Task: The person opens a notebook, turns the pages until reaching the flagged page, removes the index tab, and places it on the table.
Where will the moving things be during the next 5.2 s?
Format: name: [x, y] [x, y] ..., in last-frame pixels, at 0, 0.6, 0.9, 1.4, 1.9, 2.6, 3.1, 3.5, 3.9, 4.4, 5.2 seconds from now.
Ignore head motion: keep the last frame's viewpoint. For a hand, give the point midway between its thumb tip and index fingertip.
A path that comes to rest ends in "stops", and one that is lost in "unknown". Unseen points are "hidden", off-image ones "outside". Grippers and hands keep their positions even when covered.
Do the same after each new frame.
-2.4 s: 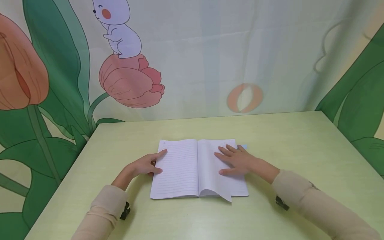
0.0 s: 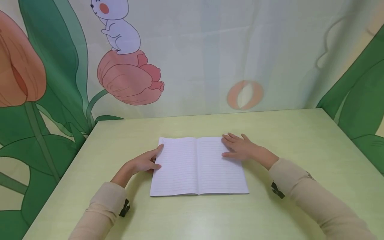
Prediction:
right hand: [220, 145] [223, 148] [222, 151] [216, 160] [198, 166] unknown

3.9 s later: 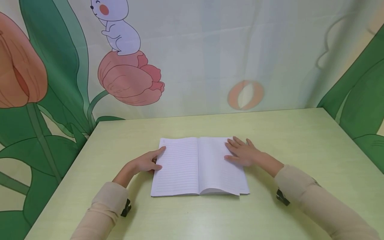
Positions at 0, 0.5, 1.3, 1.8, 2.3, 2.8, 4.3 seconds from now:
right hand: [223, 147] [220, 156] [197, 170] unknown

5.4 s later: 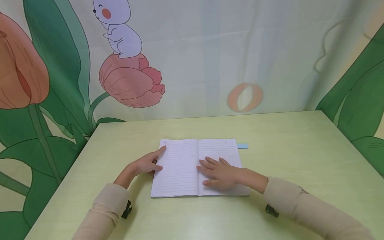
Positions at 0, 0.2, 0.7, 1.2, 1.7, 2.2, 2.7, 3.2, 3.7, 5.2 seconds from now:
right hand: [200, 170] [209, 158] [222, 145] [224, 147] [222, 151] [210, 161] [193, 172] [203, 161] [225, 146] [192, 169]

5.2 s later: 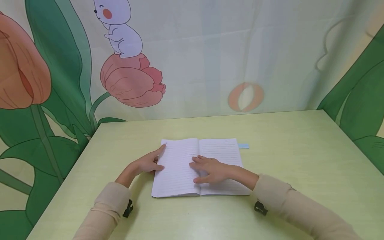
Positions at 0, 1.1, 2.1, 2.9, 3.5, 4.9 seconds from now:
right hand: [192, 168] [227, 146] [191, 167] [213, 152] [228, 147] [188, 172]

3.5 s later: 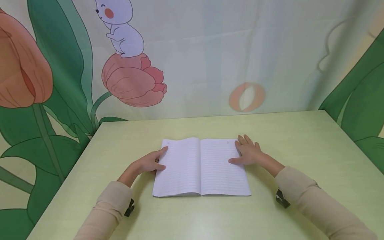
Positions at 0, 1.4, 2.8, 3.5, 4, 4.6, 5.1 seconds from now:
right hand: [229, 148] [189, 172] [230, 146] [214, 144] [191, 167] [206, 159] [229, 153]

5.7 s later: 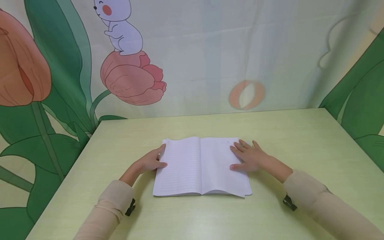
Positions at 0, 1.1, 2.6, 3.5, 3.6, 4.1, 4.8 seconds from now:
right hand: [228, 154] [216, 135] [228, 151] [220, 163] [218, 165] [199, 166] [198, 168]

